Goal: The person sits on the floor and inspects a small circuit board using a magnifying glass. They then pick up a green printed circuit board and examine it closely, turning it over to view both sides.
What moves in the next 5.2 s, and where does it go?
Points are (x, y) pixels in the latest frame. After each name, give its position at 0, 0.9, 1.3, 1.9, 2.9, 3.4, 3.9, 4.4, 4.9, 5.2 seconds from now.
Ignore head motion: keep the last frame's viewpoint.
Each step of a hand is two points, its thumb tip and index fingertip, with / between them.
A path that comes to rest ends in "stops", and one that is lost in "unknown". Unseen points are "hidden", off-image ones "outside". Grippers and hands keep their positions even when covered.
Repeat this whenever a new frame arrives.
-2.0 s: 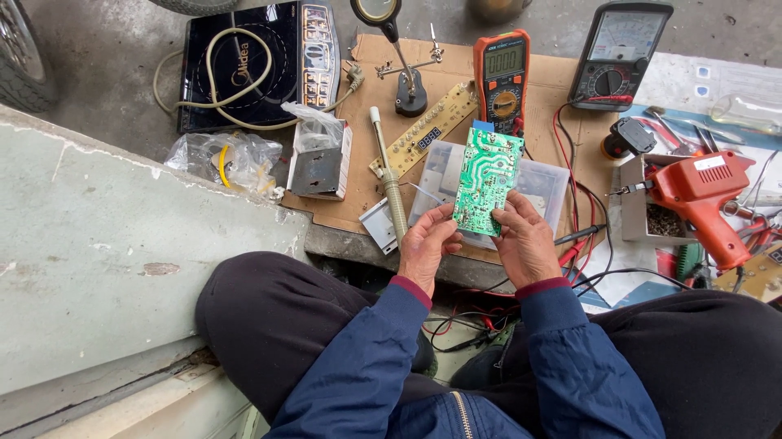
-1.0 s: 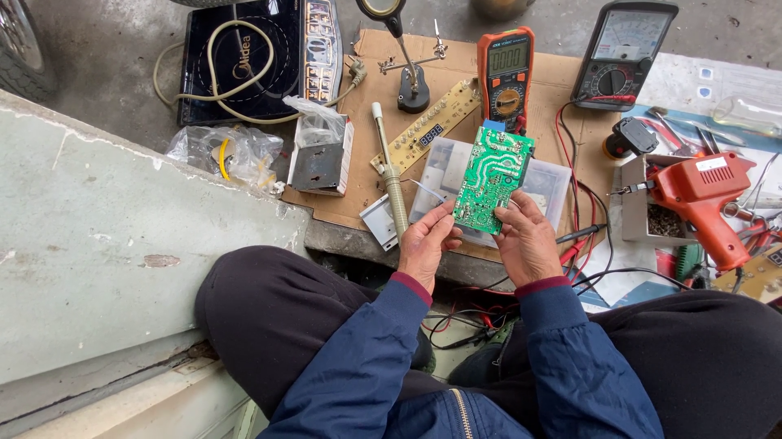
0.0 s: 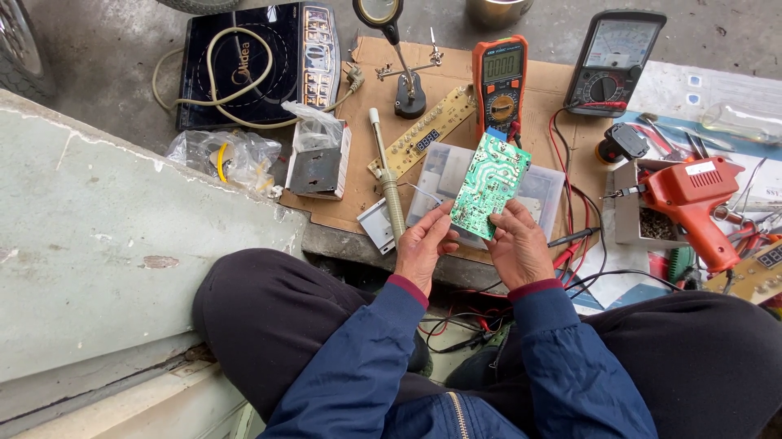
green printed circuit board: (490, 184) (487, 186) (500, 190) (504, 199) (509, 191) (484, 169) (463, 163) (445, 165) (474, 178) (504, 169)
left hand: (448, 220)/(449, 204) (461, 227)/(457, 211) (472, 239)/(463, 208) (475, 240)/(453, 203) (475, 234)/(436, 193) (433, 194)/(426, 187) (431, 158)/(405, 154) (457, 156)/(449, 146) (481, 182)/(488, 153) (455, 161)/(450, 159)
right hand: (492, 217)/(506, 199) (489, 206)/(485, 201) (491, 202)/(479, 207) (499, 215)/(473, 195) (485, 219)/(467, 174) (486, 211)/(512, 151) (479, 211)/(491, 156) (502, 160)/(510, 165) (511, 172)/(520, 164) (530, 197)/(534, 205)

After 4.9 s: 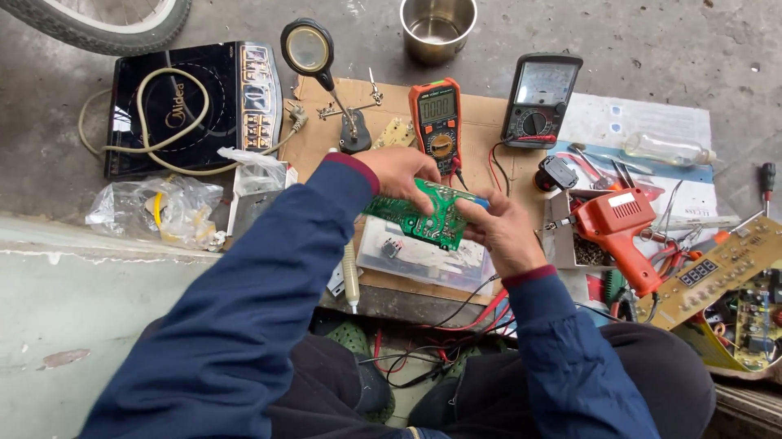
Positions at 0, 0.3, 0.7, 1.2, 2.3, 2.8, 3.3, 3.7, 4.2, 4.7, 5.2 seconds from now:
green printed circuit board: (423, 212) (451, 202) (443, 206) (440, 205) (438, 203) (437, 200) (434, 202) stops
left hand: (428, 217)/(436, 186) (398, 201)/(396, 197) (396, 247)/(406, 234) (407, 249)/(405, 234) (416, 250)/(402, 231) (414, 252)/(400, 233) stops
right hand: (456, 206)/(465, 197) (476, 228)/(481, 235) (455, 243)/(459, 248) (450, 248)/(454, 248) (446, 247)/(446, 245) (445, 249)/(447, 248) stops

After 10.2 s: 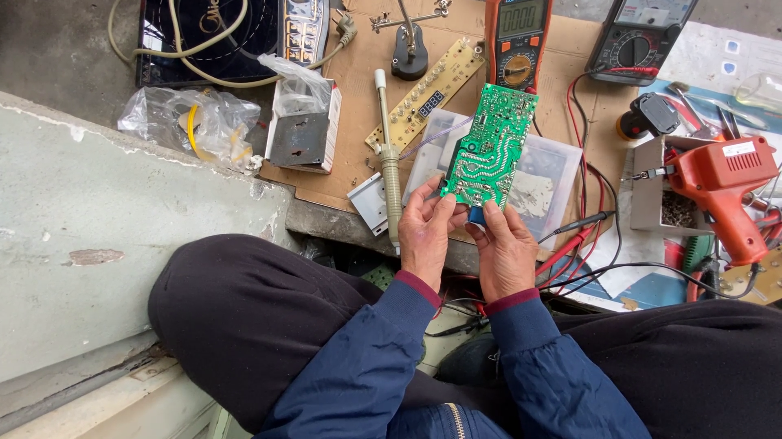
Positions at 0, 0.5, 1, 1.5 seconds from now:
green printed circuit board: (490, 148) (504, 157) (507, 169) (508, 169)
left hand: (452, 197)/(440, 178) (461, 203)/(456, 186) (440, 195)/(438, 184) (392, 168)/(379, 174)
right hand: (488, 204)/(491, 195) (506, 208)/(509, 200) (518, 222)/(539, 211) (538, 223)/(571, 202)

